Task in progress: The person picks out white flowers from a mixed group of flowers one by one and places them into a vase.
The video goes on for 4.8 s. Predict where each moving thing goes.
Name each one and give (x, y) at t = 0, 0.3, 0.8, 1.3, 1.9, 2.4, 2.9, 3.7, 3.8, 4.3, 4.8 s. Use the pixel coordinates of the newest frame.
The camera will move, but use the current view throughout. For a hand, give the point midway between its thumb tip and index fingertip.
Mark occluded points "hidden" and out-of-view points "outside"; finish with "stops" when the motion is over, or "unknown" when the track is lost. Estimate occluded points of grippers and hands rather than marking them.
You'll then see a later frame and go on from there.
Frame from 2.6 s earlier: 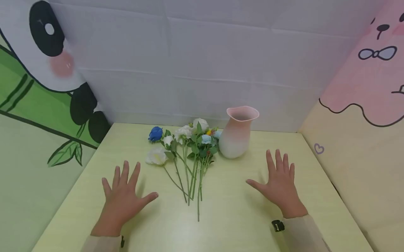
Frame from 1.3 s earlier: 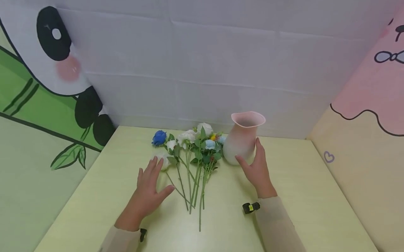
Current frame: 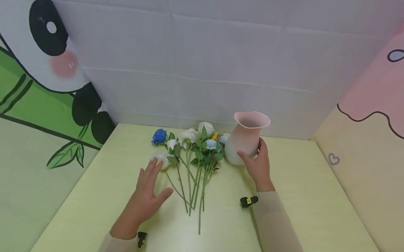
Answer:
white ranunculus spray with green bud: (188, 154) (188, 154) (188, 154) (188, 154) (188, 154) (189, 153) (189, 153) (188, 149) (188, 147) (186, 132) (181, 125)
left hand: (162, 174) (165, 173) (177, 165) (180, 156) (183, 154) (183, 155) (184, 156) (184, 151) (184, 151) (185, 139) (183, 132)

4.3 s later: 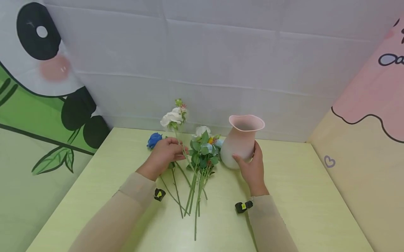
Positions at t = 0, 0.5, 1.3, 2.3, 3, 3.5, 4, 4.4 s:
white ranunculus spray with green bud: (178, 139) (173, 131) (167, 118) (164, 106) (162, 94) (167, 92) (174, 94) (184, 94)
left hand: (178, 145) (175, 138) (171, 123) (171, 110) (170, 99) (176, 98) (185, 101) (193, 104)

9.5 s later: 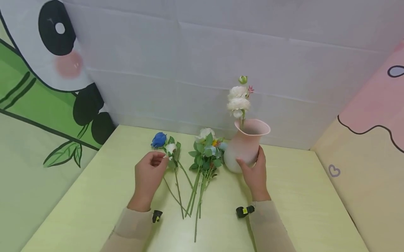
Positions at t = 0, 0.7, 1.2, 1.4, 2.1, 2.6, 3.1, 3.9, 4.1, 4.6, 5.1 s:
left hand: (161, 156) (162, 169) (168, 169) (170, 173) (169, 173) (174, 174) (175, 178) (174, 171) (173, 168) (175, 165) (177, 163)

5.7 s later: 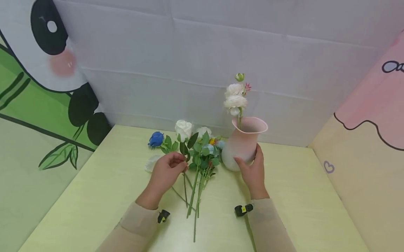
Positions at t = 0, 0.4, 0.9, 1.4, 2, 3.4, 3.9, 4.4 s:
white rose with dark leaves: (184, 158) (185, 155) (186, 142) (188, 129) (186, 117) (214, 99) (221, 102) (229, 103)
left hand: (182, 161) (182, 158) (182, 148) (186, 137) (190, 120) (216, 107) (221, 111) (227, 112)

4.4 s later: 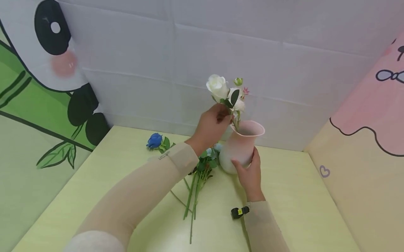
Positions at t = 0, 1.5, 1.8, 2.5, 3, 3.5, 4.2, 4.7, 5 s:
white rose with dark leaves: (229, 106) (249, 107) (250, 110) (255, 127) stops
left hand: (226, 114) (239, 117) (241, 115) (242, 118) (233, 122) (202, 129) (189, 149) (189, 160) (189, 163)

